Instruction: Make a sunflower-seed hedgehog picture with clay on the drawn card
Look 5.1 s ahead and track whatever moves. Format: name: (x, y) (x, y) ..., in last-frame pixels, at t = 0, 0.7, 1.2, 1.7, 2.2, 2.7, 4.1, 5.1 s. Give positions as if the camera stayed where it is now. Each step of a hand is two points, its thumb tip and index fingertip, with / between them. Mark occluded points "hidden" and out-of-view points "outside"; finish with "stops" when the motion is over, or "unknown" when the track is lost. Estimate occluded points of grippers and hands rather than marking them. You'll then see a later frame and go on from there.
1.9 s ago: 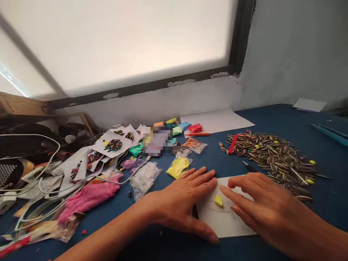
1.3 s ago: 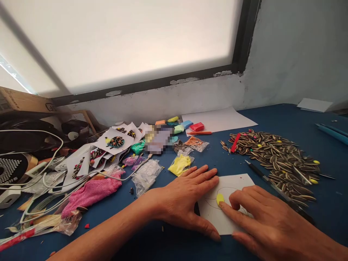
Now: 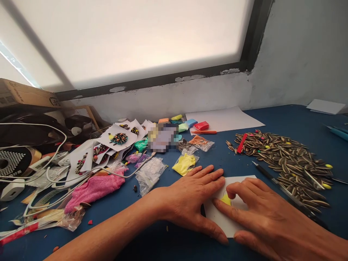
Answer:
right hand: (230, 227)/(217, 208) (235, 221)/(225, 215) (227, 221)/(215, 209) (234, 217)/(227, 217) (224, 217)/(214, 210) (231, 215)/(225, 214) (246, 210)/(226, 208) (247, 189)/(234, 186)

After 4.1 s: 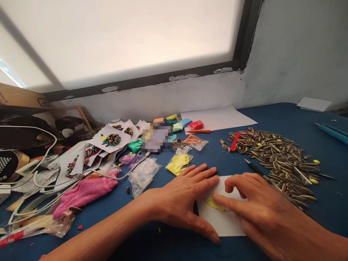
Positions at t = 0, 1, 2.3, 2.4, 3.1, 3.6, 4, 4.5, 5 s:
white card with hedgehog outline: (227, 204) (231, 204) (229, 202) (229, 202) (227, 196) stops
small piece of yellow clay: (216, 203) (217, 203) (217, 202) (217, 202) (218, 203) (216, 194) stops
right hand: (237, 207)/(218, 206) (238, 186)/(226, 184) (240, 211)/(226, 208) (238, 211)/(225, 210) (239, 205)/(222, 206) (245, 194)/(223, 192) (238, 199)/(221, 196) (242, 203)/(222, 202) (240, 205)/(221, 205)

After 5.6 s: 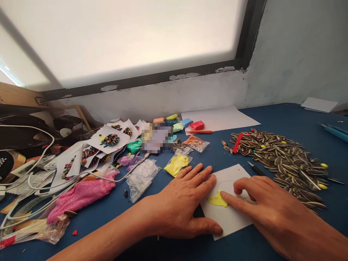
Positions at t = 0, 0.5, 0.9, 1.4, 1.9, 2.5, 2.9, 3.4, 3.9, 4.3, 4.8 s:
right hand: (246, 203)/(221, 199) (247, 212)/(220, 207) (246, 220)/(217, 210) (226, 216)/(209, 209) (236, 199)/(222, 194) (244, 216)/(231, 216) (244, 229)/(227, 211) (242, 221)/(228, 212) (241, 221)/(225, 206) (232, 216)/(220, 203) (226, 224)/(213, 203)

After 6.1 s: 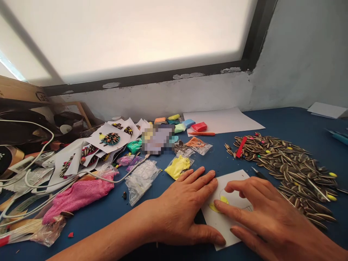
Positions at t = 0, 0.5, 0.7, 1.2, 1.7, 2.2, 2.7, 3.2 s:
right hand: (236, 218)/(217, 206) (238, 216)/(219, 201) (237, 214)/(222, 206) (234, 221)/(219, 209) (238, 216)/(224, 203) (238, 214)/(223, 201) (241, 217)/(222, 201) (236, 218)/(217, 203)

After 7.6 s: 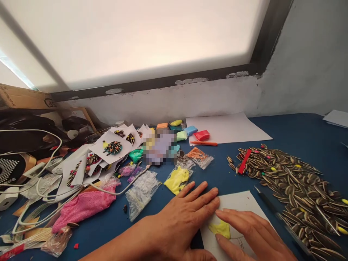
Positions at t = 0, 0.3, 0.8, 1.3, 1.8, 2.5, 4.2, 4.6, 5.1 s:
white card with hedgehog outline: (237, 231) (237, 231) (237, 231) (237, 231) (237, 231) (237, 231) (237, 231) (237, 234) (234, 239)
left hand: outside/(226, 202) outside/(222, 197) outside/(224, 199) outside/(224, 199) outside/(224, 198) outside/(221, 197) outside/(219, 196) outside/(216, 194) (193, 204)/(208, 188)
right hand: (228, 257)/(217, 238) outside/(212, 236) outside/(209, 229) outside/(212, 227) outside/(209, 226) outside/(213, 235) outside/(221, 239) outside/(218, 236) (249, 215)/(245, 218)

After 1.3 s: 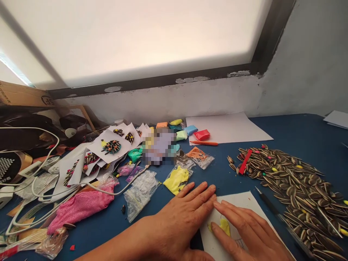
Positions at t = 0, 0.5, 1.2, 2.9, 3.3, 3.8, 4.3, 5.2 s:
white card with hedgehog outline: (238, 232) (238, 232) (238, 232) (238, 232) (238, 235) (235, 241) (242, 237) (241, 239)
left hand: outside/(225, 199) outside/(225, 199) outside/(222, 198) outside/(220, 196) outside/(216, 195) (193, 205)/(209, 188) (208, 198)/(204, 211) (200, 201)/(210, 191)
right hand: outside/(212, 228) outside/(209, 227) outside/(214, 236) outside/(222, 241) outside/(219, 238) (251, 217)/(246, 219) (261, 216)/(257, 216) (261, 208)/(242, 195)

